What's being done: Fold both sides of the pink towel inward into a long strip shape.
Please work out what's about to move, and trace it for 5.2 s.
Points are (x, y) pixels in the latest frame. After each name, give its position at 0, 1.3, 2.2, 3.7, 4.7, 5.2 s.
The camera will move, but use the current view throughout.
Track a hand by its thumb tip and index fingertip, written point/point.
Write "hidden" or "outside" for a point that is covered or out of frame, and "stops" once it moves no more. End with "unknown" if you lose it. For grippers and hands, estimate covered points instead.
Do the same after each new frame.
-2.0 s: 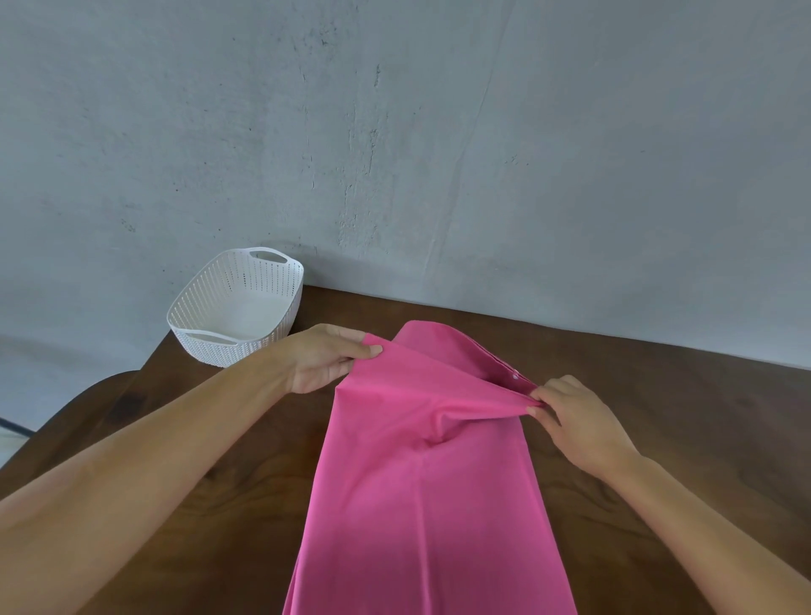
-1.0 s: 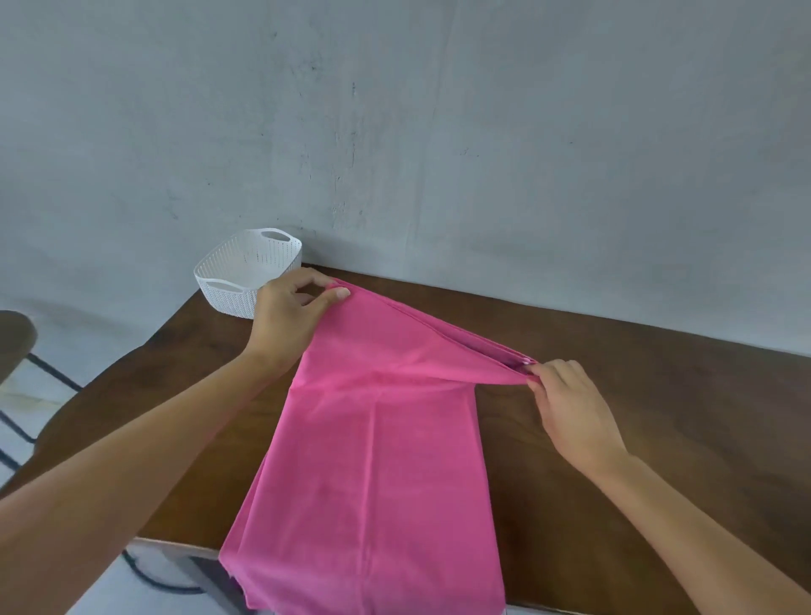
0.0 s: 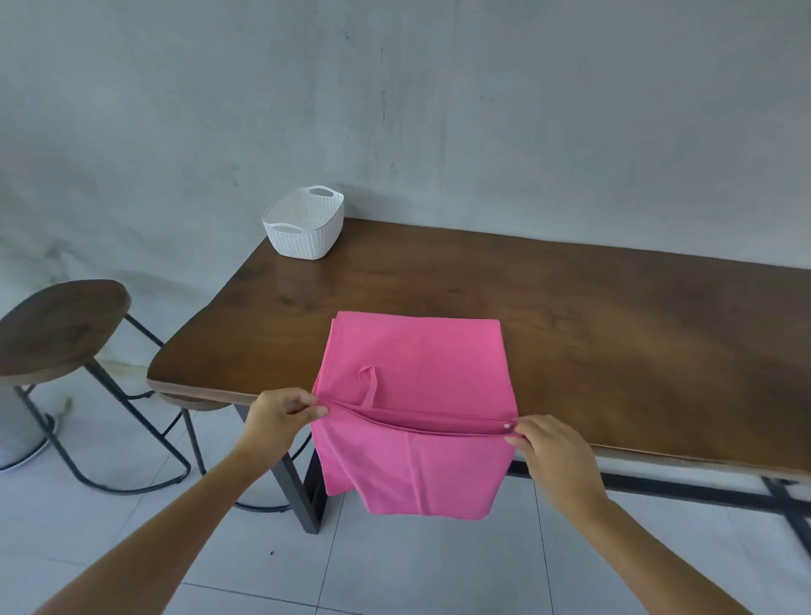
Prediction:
pink towel: (413, 406) (340, 614) (452, 475) (492, 379) (494, 300) (494, 299)
left hand: (325, 414)/(322, 417) (286, 478)/(277, 476) (367, 399)/(361, 398) (430, 286)/(429, 284) (439, 227)/(437, 229) (441, 224)/(437, 220)
right hand: (513, 434)/(518, 439) (529, 519)/(531, 532) (585, 445)/(585, 435) (567, 306)/(569, 309) (551, 244)/(553, 247) (546, 237)/(554, 239)

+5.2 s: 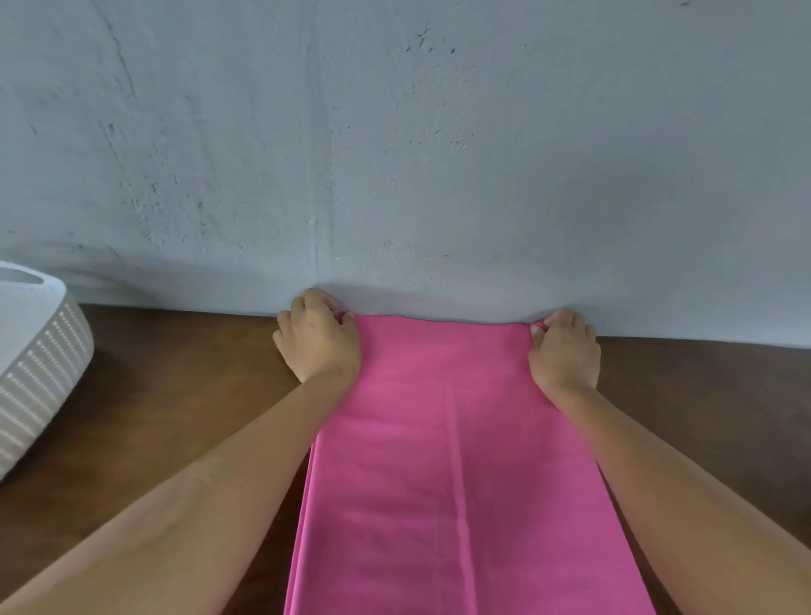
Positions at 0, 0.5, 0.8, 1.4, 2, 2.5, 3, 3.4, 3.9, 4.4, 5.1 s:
pink towel: (459, 482) (467, 571) outside outside outside outside outside outside outside outside outside
left hand: (342, 316)/(334, 308) (501, 444)/(486, 393) (497, 444)/(484, 396) (499, 450)/(482, 401) (544, 477)/(549, 438) (622, 542)/(622, 527) (605, 510)/(594, 507) (568, 503)/(559, 482) (562, 500)/(547, 478) (468, 487)/(456, 464) outside/(379, 547)
right hand: (538, 329)/(551, 330) (532, 425)/(553, 390) (571, 533)/(586, 468) outside outside outside outside outside outside unknown

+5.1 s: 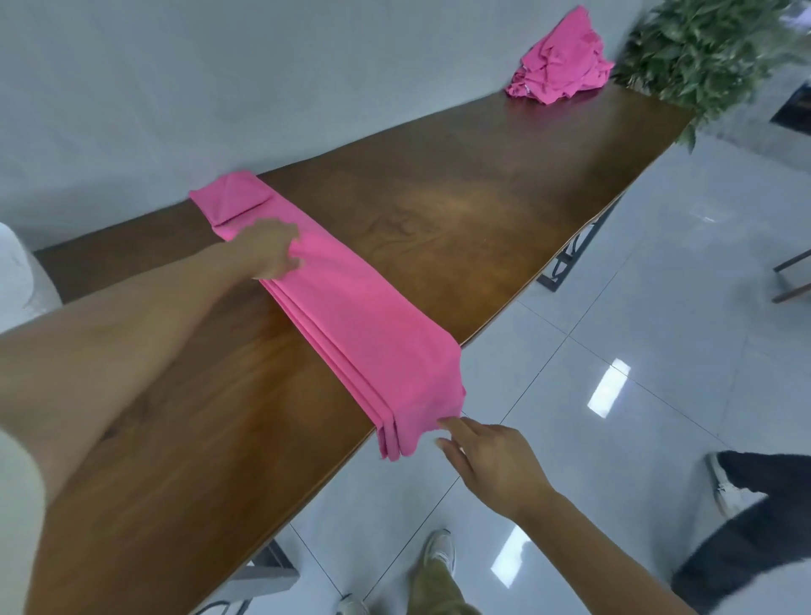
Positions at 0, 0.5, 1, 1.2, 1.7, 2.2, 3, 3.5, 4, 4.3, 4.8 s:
pink towel: (345, 317) (347, 306) (346, 315) (348, 318) (364, 331) (368, 324) (345, 329) (319, 310) (304, 282) (297, 282) (289, 280)
left hand: (298, 263)/(290, 236) (398, 307)/(374, 274) (400, 308)/(375, 275) (401, 308)/(375, 274) (403, 313)/(377, 279) (422, 334)/(392, 298) (319, 253)/(287, 252) (280, 234)/(259, 227) (266, 212)/(260, 217) (269, 206)/(255, 214) (203, 221)/(194, 235)
right hand: (443, 441)/(442, 430) (479, 406)/(477, 388) (455, 408)/(454, 410) (455, 414)/(463, 419) (466, 431)/(490, 427) (490, 333)/(489, 339) (402, 277)/(396, 271) (375, 260)/(365, 246) (286, 203)/(262, 179) (265, 190)/(231, 198) (248, 193)/(252, 198)

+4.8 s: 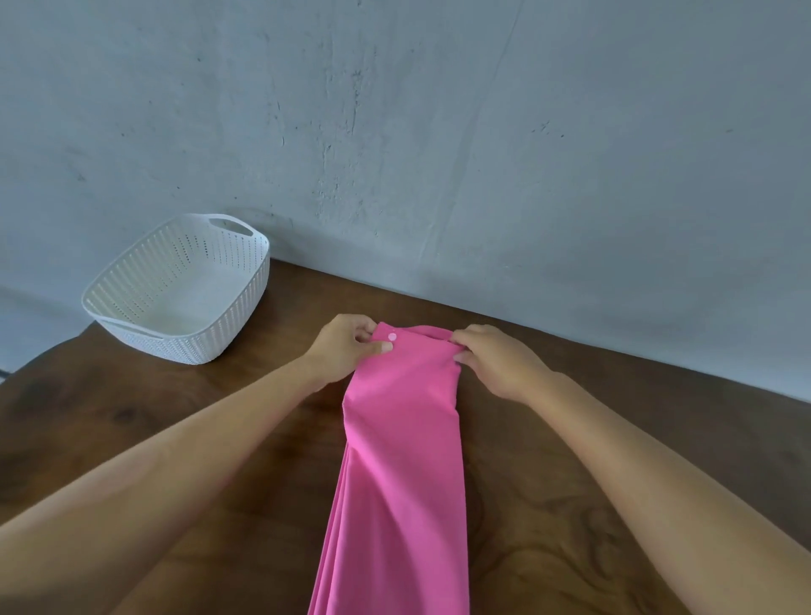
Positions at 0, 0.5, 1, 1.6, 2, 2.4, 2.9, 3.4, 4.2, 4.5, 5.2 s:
pink towel: (405, 476) (406, 470) (402, 473) (395, 552) (396, 574) outside outside outside hidden hidden hidden
left hand: (393, 346)/(377, 348) (406, 347)/(373, 345) (387, 351)/(376, 346) (342, 432)/(355, 416) (360, 428)/(367, 414) (387, 511)/(381, 505) outside outside unknown
right hand: (456, 352)/(456, 360) (455, 355)/(457, 363) (453, 372)/(447, 366) (460, 486)/(437, 459) (478, 462)/(466, 446) (511, 520)/(516, 504) outside outside unknown

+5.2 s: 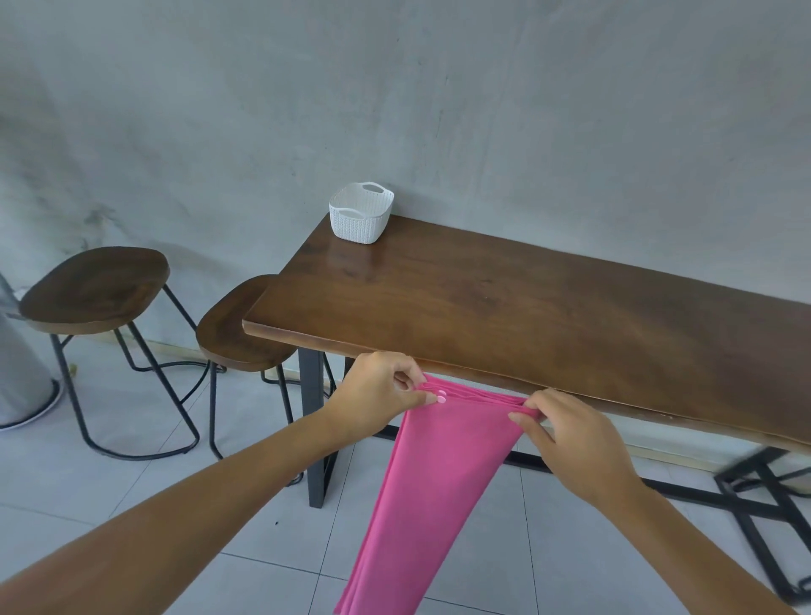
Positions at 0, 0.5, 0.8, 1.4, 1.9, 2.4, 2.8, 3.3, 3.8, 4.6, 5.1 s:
pink towel: (428, 495) (465, 434) (494, 417) (536, 391) (535, 377) (546, 384) (541, 364) (535, 344) (539, 326) (563, 322) (591, 329)
left hand: (443, 399)/(426, 396) (470, 378)/(454, 377) (495, 349)/(479, 351) (530, 336)/(515, 330) (518, 332)/(509, 331) (554, 346)/(547, 329) (548, 320)/(545, 303) (539, 283)/(537, 271) (538, 264)/(534, 255) (513, 266)/(500, 255) (509, 282)/(490, 266)
right hand: (517, 409)/(526, 425) (538, 409)/(548, 418) (556, 385)/(562, 384) (583, 351)/(582, 342) (565, 347)/(561, 344) (558, 318)/(554, 317) (555, 294)/(558, 297) (564, 309)/(570, 315) (582, 356)/(594, 362) (640, 342)/(660, 364) (640, 321)/(658, 338)

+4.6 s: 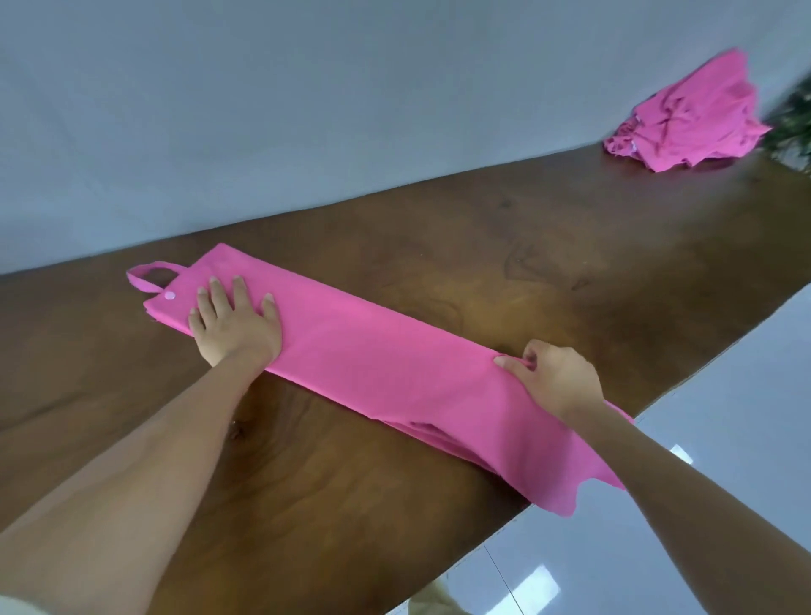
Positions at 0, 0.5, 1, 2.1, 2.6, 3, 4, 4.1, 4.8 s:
pink towel: (387, 368) (428, 352) (445, 357) (446, 350) (451, 351) (456, 345) (445, 348) (449, 348) (429, 351)
left hand: (264, 296)/(233, 278) (269, 344)/(219, 329) (436, 356)/(420, 316) (526, 347)/(500, 352) (522, 330)/(485, 316) (501, 283)/(499, 279) (523, 371)/(511, 369) (533, 372)/(515, 369) (470, 360)/(438, 310)
right hand: (498, 354)/(532, 374) (482, 304)/(509, 313) (565, 312)/(582, 325) (607, 371)/(603, 348) (611, 299)/(619, 280) (635, 241)/(622, 232) (679, 357)/(659, 344) (678, 355)/(659, 344) (456, 324)/(456, 291)

